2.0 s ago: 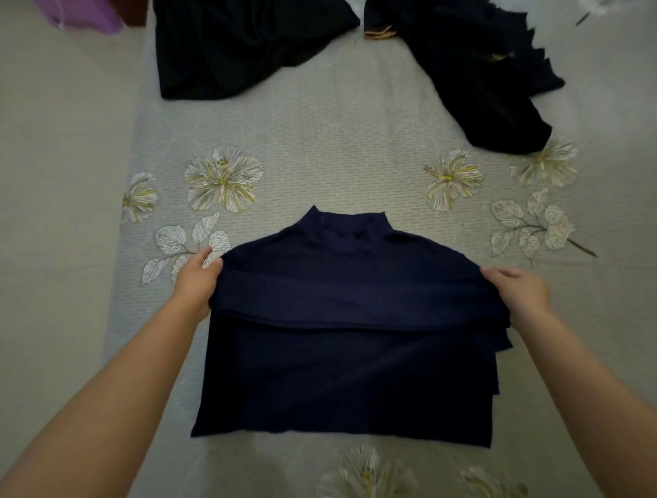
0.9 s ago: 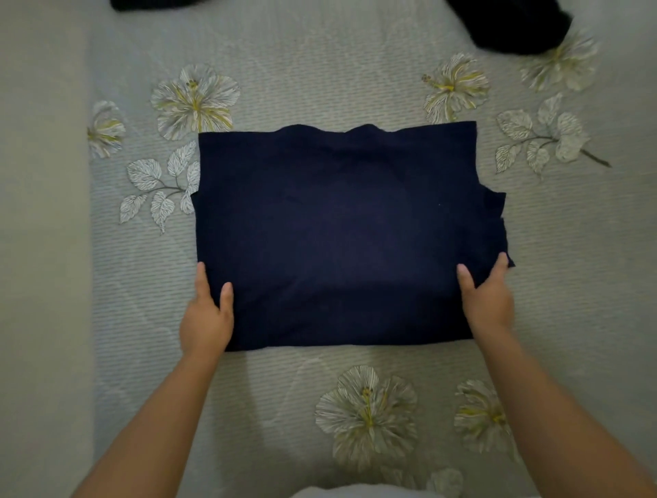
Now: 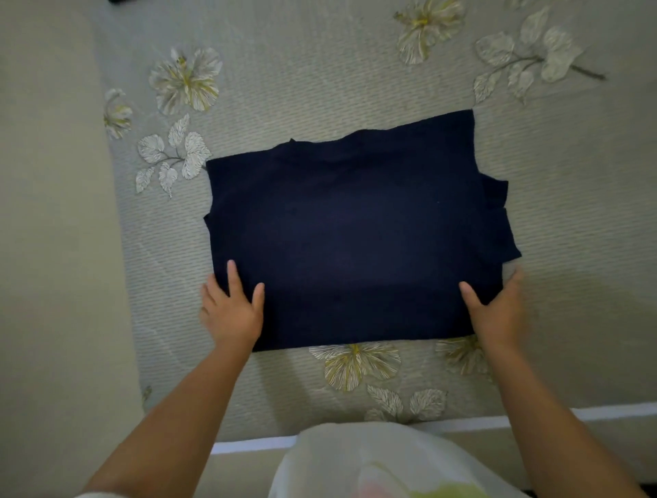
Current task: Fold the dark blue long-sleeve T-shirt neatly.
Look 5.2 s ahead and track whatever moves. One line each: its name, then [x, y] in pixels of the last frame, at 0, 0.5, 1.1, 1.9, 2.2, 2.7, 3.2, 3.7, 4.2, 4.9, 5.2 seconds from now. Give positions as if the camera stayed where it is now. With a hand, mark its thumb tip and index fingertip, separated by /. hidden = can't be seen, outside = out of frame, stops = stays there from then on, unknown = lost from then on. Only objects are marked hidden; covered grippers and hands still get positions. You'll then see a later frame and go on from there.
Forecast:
dark blue long-sleeve T-shirt: [357, 238] [394, 247] [341, 266] [268, 250] [275, 249] [289, 296] [299, 322] [394, 372] outside outside outside
left hand: [260, 283]/[226, 261] [500, 195]/[506, 165] [430, 180]/[441, 140] [220, 250]/[193, 204] [231, 250]/[206, 209] [247, 260]/[220, 206] [272, 290]/[274, 236] [366, 326]/[378, 246] outside unknown
right hand: [461, 281]/[520, 266] [474, 280]/[528, 274] [413, 273]/[441, 251] [274, 340]/[318, 335] [329, 325]/[366, 325] [326, 352]/[379, 356] [318, 354]/[364, 337] [428, 418]/[542, 421] outside unknown

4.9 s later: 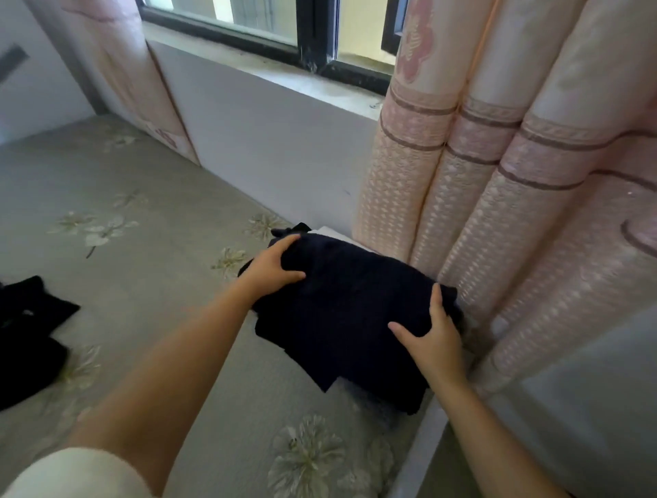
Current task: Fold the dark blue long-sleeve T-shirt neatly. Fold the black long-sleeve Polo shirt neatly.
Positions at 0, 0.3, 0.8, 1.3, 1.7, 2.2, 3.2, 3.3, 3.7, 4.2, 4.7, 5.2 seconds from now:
dark blue long-sleeve T-shirt: [351, 313] [348, 275] [322, 256] stops
black long-sleeve polo shirt with orange trim: [27, 337] [27, 337] [27, 337] [27, 337] [27, 337] [27, 337] [22, 357] [26, 374] [92, 468] outside outside outside
left hand: [302, 277]/[296, 235] [307, 241]/[300, 214] [301, 312]/[285, 295] outside outside outside outside outside outside outside/[110, 476] outside [178, 469]/[168, 444]
right hand: [387, 320]/[435, 278] [373, 291]/[406, 271] [359, 311]/[367, 289] [166, 425]/[148, 377] outside [4, 478]/[22, 431] outside/[16, 420] [5, 481]/[20, 432] outside outside/[216, 448] outside/[290, 478] outside/[273, 469]

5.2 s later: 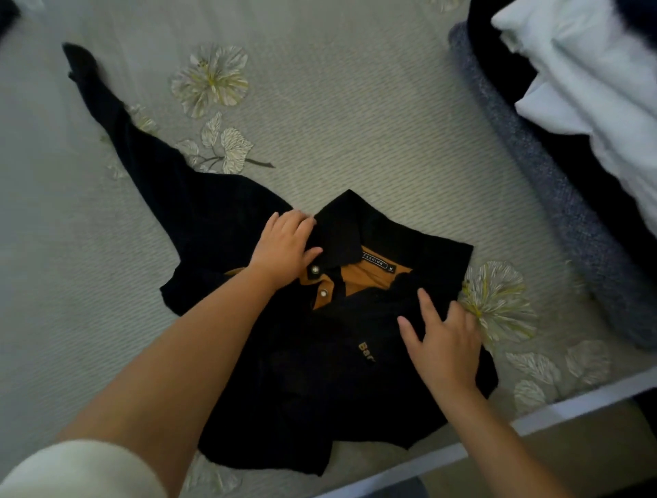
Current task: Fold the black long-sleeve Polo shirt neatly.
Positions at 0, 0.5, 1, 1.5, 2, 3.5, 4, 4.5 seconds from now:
black long-sleeve polo shirt with orange trim: [318, 339] [283, 354] hidden hidden hidden [71, 357] [81, 409] [61, 430]
left hand: [319, 243]/[311, 211] [183, 222]/[186, 159] unknown
right hand: [400, 318]/[424, 298] [357, 282]/[408, 216] unknown

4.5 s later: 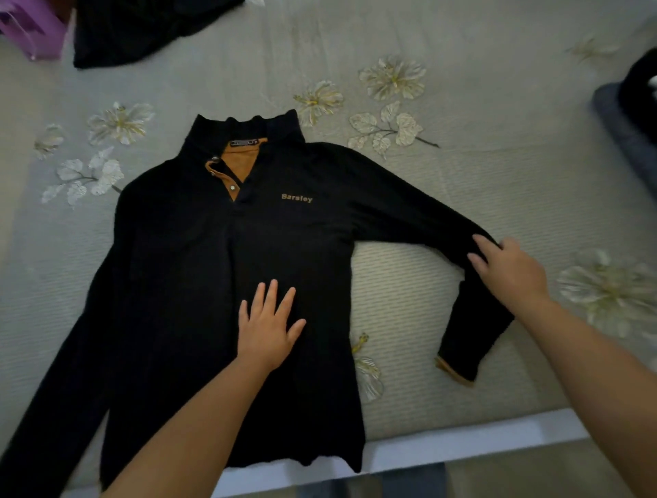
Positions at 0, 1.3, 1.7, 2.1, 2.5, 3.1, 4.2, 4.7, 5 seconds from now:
black long-sleeve polo shirt with orange trim: [241, 298] [244, 292] [236, 301] [229, 305] [238, 333] [245, 326] [352, 261] [270, 304] [261, 313]
left hand: [302, 314]/[290, 280] [270, 364]/[242, 344] [130, 434]/[93, 423] [107, 432]/[98, 408] [125, 478]/[83, 433] [228, 437]/[214, 413] [454, 263]/[440, 234] [345, 256]/[316, 234] [168, 302]/[146, 283]
right hand: [471, 254]/[478, 233] [385, 336]/[386, 311] [321, 393]/[341, 347] [353, 413]/[373, 377] [354, 469]/[387, 413] [453, 396]/[478, 369] [631, 270]/outside [484, 202]/[491, 183] [225, 202]/[240, 184]

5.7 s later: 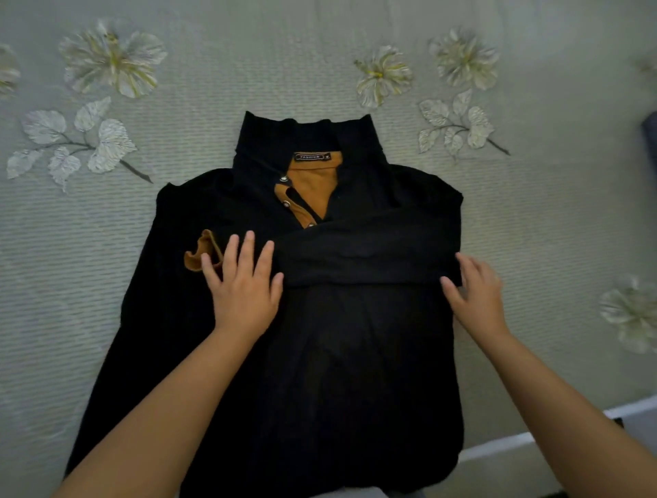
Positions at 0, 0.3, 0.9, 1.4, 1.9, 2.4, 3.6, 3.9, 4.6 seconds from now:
black long-sleeve polo shirt with orange trim: [328, 323] [316, 320] [313, 310] [322, 313] [326, 323] [328, 318] [317, 306] [321, 308] [332, 310]
left hand: [277, 277]/[264, 246] [299, 255]/[282, 226] [237, 249]/[212, 237] [212, 231]/[180, 207] [192, 234]/[152, 213] [172, 254]/[154, 231] [66, 262]/[58, 253] [148, 262]/[118, 239] [49, 402]/outside
right hand: [439, 276]/[455, 262] [459, 227]/[464, 207] [412, 177]/[408, 162] [401, 242]/[410, 217] [441, 281]/[429, 271] [344, 257]/[358, 253] [163, 274]/[183, 241] [258, 247]/[266, 226] [244, 310]/[255, 283]

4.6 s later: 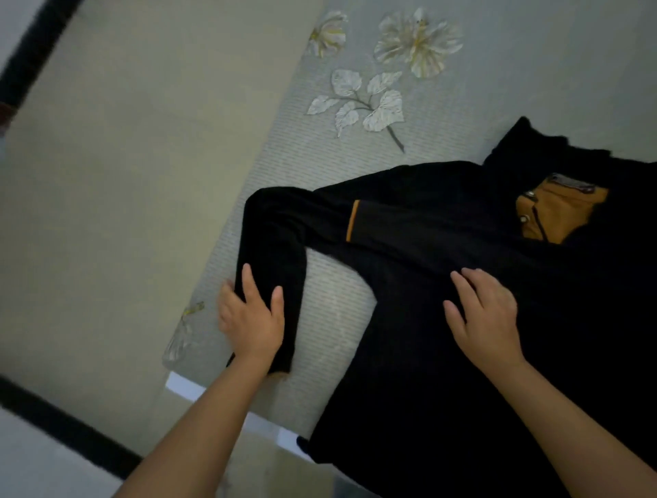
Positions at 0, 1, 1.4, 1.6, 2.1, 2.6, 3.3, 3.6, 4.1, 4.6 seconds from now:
black long-sleeve polo shirt with orange trim: [493, 344] [511, 369] [493, 355] [521, 357] [493, 339] [494, 337] [515, 341] [506, 343] [508, 350] [502, 373]
left hand: [278, 287]/[244, 268] outside/[642, 262] [445, 267]/[437, 229] [430, 270]/[428, 233] [447, 213]/[446, 189] [473, 207]/[432, 190] [453, 255]/[418, 230] [451, 266]/[409, 236] [390, 337]/[368, 293] [333, 471]/[311, 430]
right hand: [449, 299]/[459, 279] outside [654, 353]/outside outside outside outside outside outside outside outside

